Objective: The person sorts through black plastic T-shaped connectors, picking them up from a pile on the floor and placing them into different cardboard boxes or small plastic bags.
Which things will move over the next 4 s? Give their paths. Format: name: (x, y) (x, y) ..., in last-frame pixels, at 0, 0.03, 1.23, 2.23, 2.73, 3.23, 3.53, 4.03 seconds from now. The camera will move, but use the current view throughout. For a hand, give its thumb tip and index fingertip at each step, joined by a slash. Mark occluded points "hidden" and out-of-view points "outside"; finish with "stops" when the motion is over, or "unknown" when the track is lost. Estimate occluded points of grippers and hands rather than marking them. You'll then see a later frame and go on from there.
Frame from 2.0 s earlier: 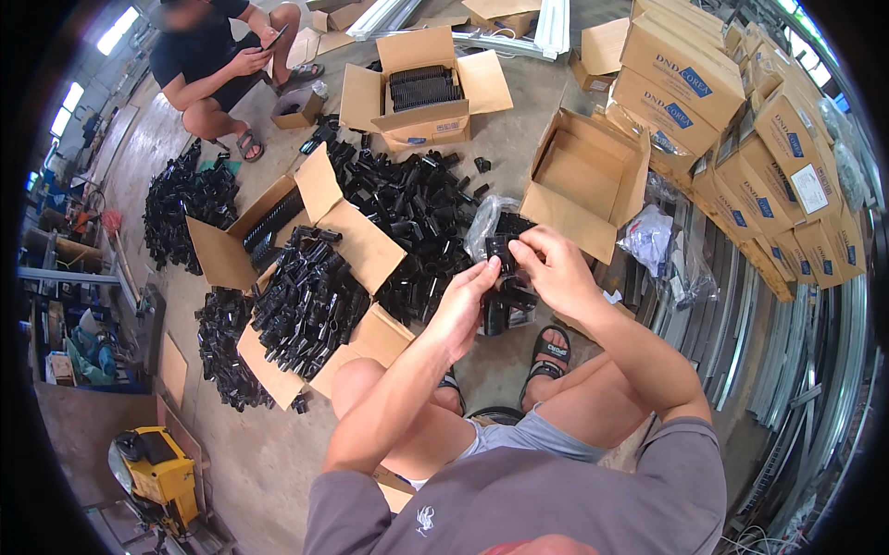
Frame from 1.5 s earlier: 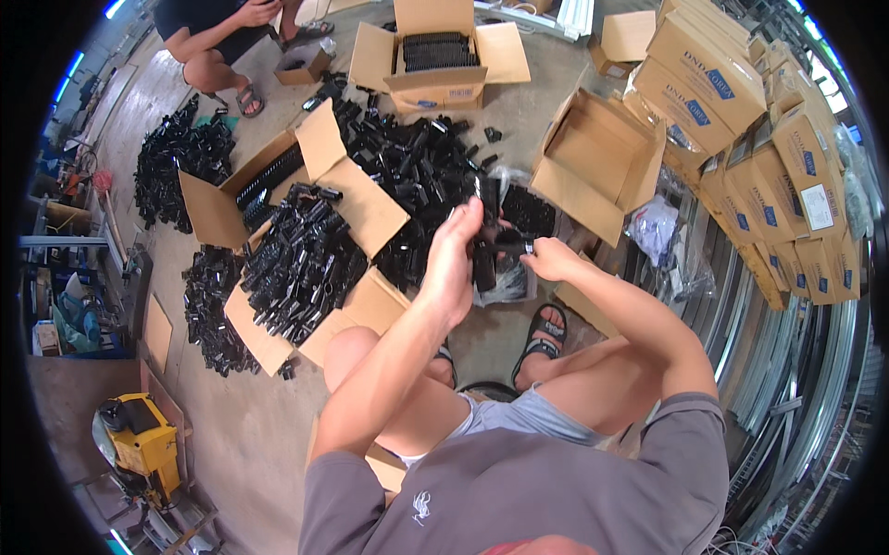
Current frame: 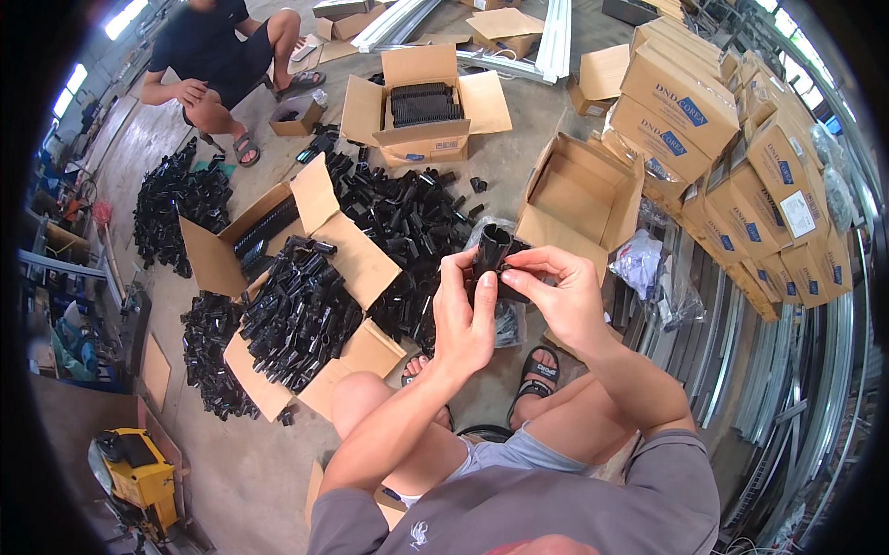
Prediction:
black T-shaped connector: (493, 258) (495, 259) (499, 263) (497, 257) (506, 281) (526, 267) (520, 263) (507, 261)
left hand: (488, 273)/(478, 256) (490, 273)/(480, 256) (496, 278)/(484, 258) (489, 274)/(480, 259) (493, 272)/(506, 262) (526, 304)/(535, 287) (524, 300)/(530, 282) (507, 304)/(507, 274)
right hand: (509, 277)/(509, 261) (510, 278)/(509, 263) (515, 280)/(522, 266) (508, 281)/(521, 257) (524, 274)/(529, 265) (555, 258)/(556, 251) (555, 256)/(552, 247) (531, 267)/(532, 250)

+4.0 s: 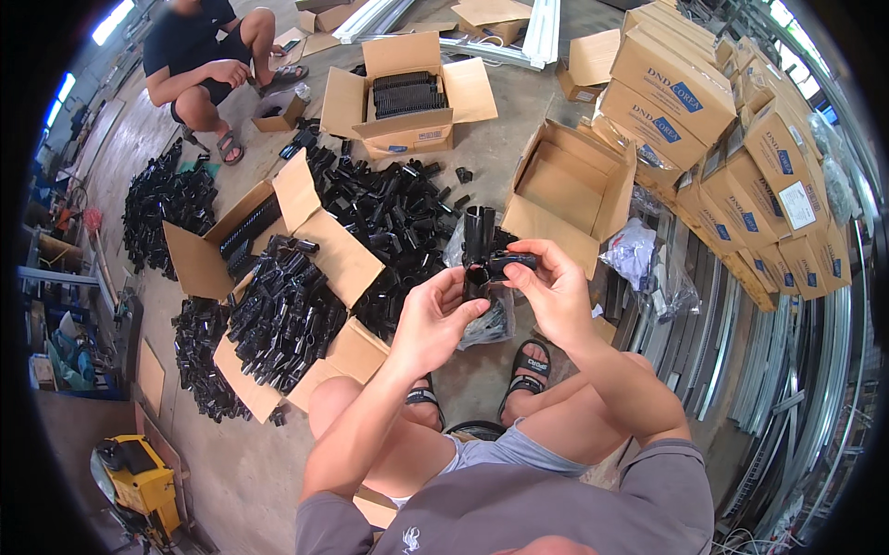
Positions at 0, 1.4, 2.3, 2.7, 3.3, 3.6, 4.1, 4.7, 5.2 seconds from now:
black T-shaped connector: (485, 259) (460, 254) (473, 265) (469, 290) (468, 291) (466, 255) (444, 203) (418, 207) (389, 206)
left hand: (486, 305)/(486, 273) (440, 301)/(432, 276) (446, 302)/(440, 278) (463, 318)/(453, 272) (459, 318)/(453, 274) (452, 295)/(438, 265) (420, 241)/(437, 229) (417, 246)/(436, 227) (404, 236)/(417, 216)
right hand: (510, 265)/(511, 247) (479, 256)/(482, 251) (507, 265)/(496, 247) (476, 301)/(473, 295) (476, 307)/(472, 296) (520, 263)/(519, 254) (482, 312)/(479, 312) (469, 330)/(471, 322) (459, 267)/(464, 266)

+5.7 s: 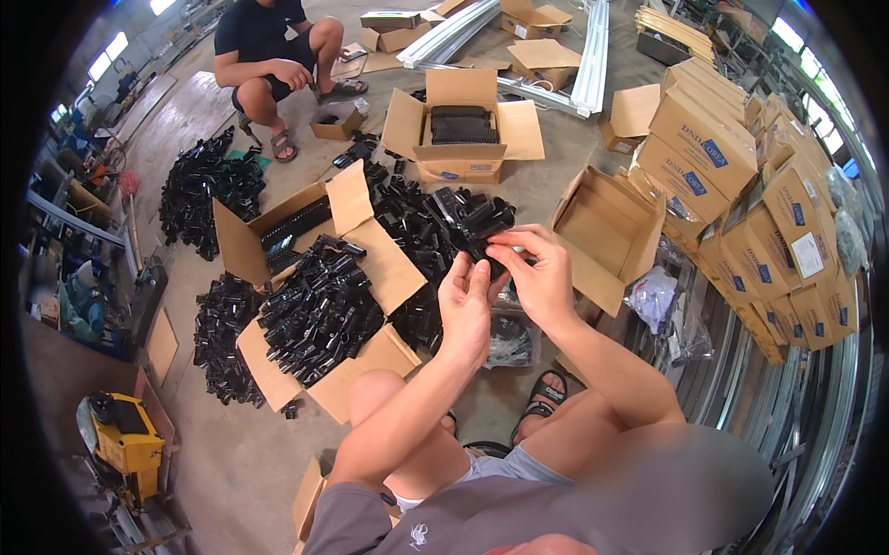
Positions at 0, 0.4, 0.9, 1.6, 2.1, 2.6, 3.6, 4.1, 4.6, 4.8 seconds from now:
black T-shaped connector: (472, 226) (479, 228) (494, 229) (499, 231) (499, 230) (499, 233) (502, 236) (489, 234) hidden hidden
left hand: (486, 261)/(491, 246) (495, 263)/(498, 250) (505, 262)/(507, 248) (507, 267)/(510, 255) (510, 268)/(513, 254) (510, 269)/(513, 253) (516, 272)/(519, 261) (498, 260)/(501, 248) (553, 311)/(557, 323) (575, 339)/(563, 351)
right hand: (496, 250)/(497, 240) (502, 253)/(505, 244) (517, 254)/(519, 245) (518, 258)/(522, 248) (520, 256)/(521, 249) (515, 261)/(519, 252) (522, 261)/(525, 255) (526, 251)/(527, 253) (552, 247)/(543, 256) (555, 249)/(546, 272)

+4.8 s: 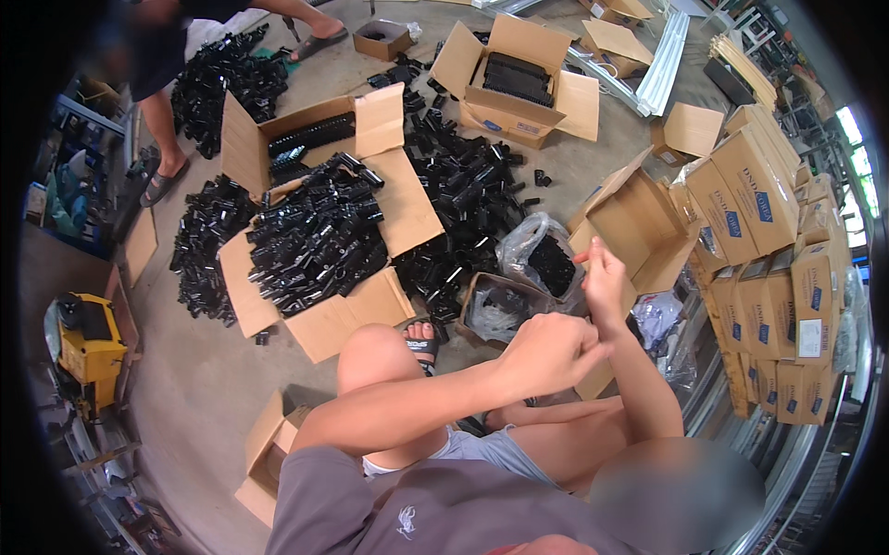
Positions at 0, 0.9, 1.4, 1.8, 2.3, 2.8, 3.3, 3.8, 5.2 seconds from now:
black T-shaped connector: hidden (520, 198) (555, 208) (597, 264) (580, 260) (577, 260) (559, 280) (566, 282) (580, 279)
left hand: (600, 345)/(582, 353) (530, 357)/(542, 330) (566, 307)/(558, 268) (592, 275)/(584, 259) (563, 241)/(575, 236) (583, 288)/(575, 271) (570, 306)/(563, 290) (571, 306)/(566, 287) (582, 309)/(583, 295)
right hand: (594, 239)/(576, 258) (521, 206)/(527, 205) (560, 200)/(551, 202) (609, 274)/(598, 266) (622, 286)/(610, 262) (605, 291)/(605, 263) (586, 306)/(590, 275) (565, 323)/(591, 278) (617, 287)/(613, 267)

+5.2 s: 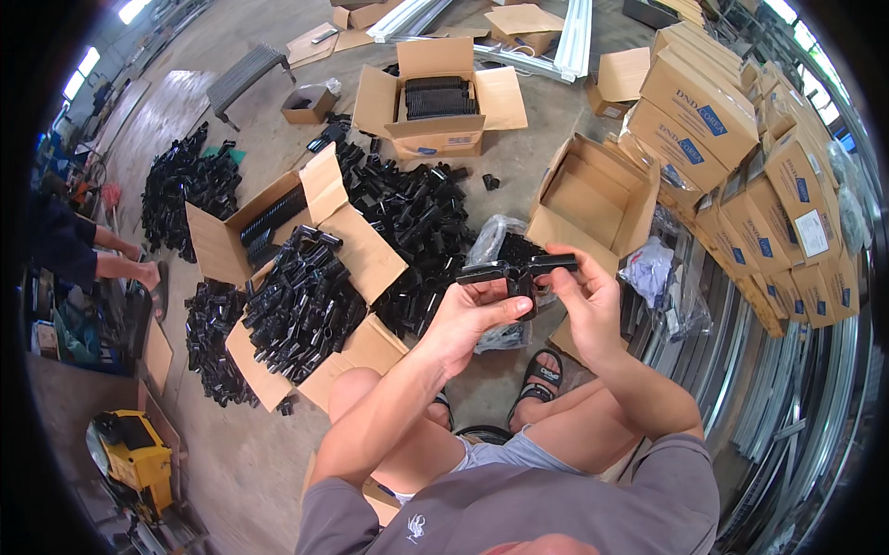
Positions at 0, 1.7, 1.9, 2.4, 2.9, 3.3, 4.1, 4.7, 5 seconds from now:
black T-shaped connector: (518, 272) hidden (536, 215) (531, 258) (534, 265) (539, 294) (527, 262) (483, 242) (488, 236)
left hand: (527, 300)/(529, 285) (520, 206)/(508, 188) (537, 228)/(528, 209) (546, 295)/(550, 262) (544, 303)/(537, 286) (556, 320)/(546, 270) (518, 271)/(527, 265) (469, 239)/(484, 234) (441, 235)/(453, 228)
right hand: (557, 267)/(551, 249) (473, 223)/(470, 203) (576, 235)/(585, 212) (585, 267)/(590, 251) (557, 281)/(565, 270) (563, 301)/(569, 287) (531, 270)/(522, 261) (506, 306)/(510, 302) (462, 320)/(461, 316)

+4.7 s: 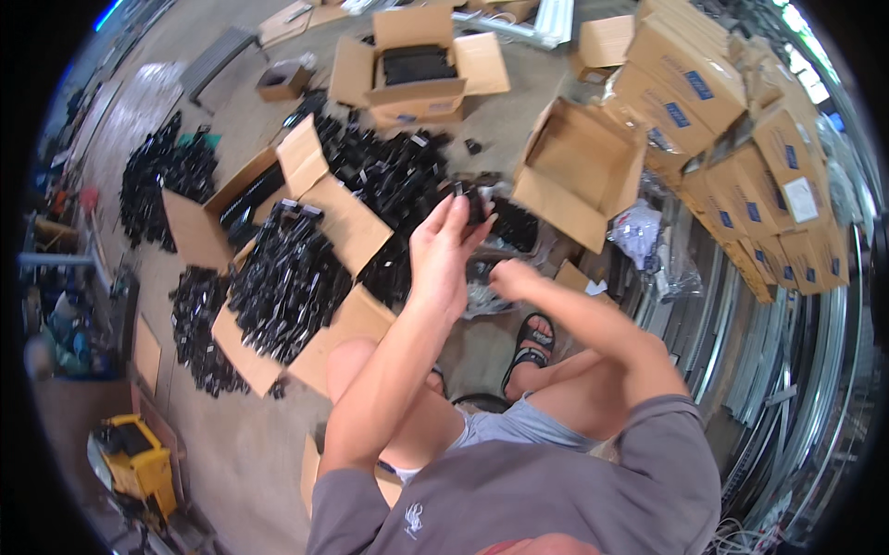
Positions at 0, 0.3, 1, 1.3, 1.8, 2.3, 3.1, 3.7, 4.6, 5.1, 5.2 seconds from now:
black T-shaped connector: (471, 204) (476, 197) (464, 188) (466, 183) (485, 191) (486, 194) (493, 201) (465, 352) (478, 387) (481, 382) (485, 380)
left hand: (457, 201)/(471, 196) (428, 198)/(440, 191) (456, 194)/(461, 185) (458, 201)/(456, 189) (488, 217)/(470, 197) (496, 222)/(470, 198) (502, 232)/(476, 204) (472, 376)/(453, 351) (483, 408)/(466, 383) (489, 400)/(468, 373) (492, 397)/(472, 370)
right hand: (496, 272)/(500, 267) (452, 288)/(451, 285) (463, 256)/(468, 256) (501, 202)/(501, 187) (506, 209)/(503, 195) unknown

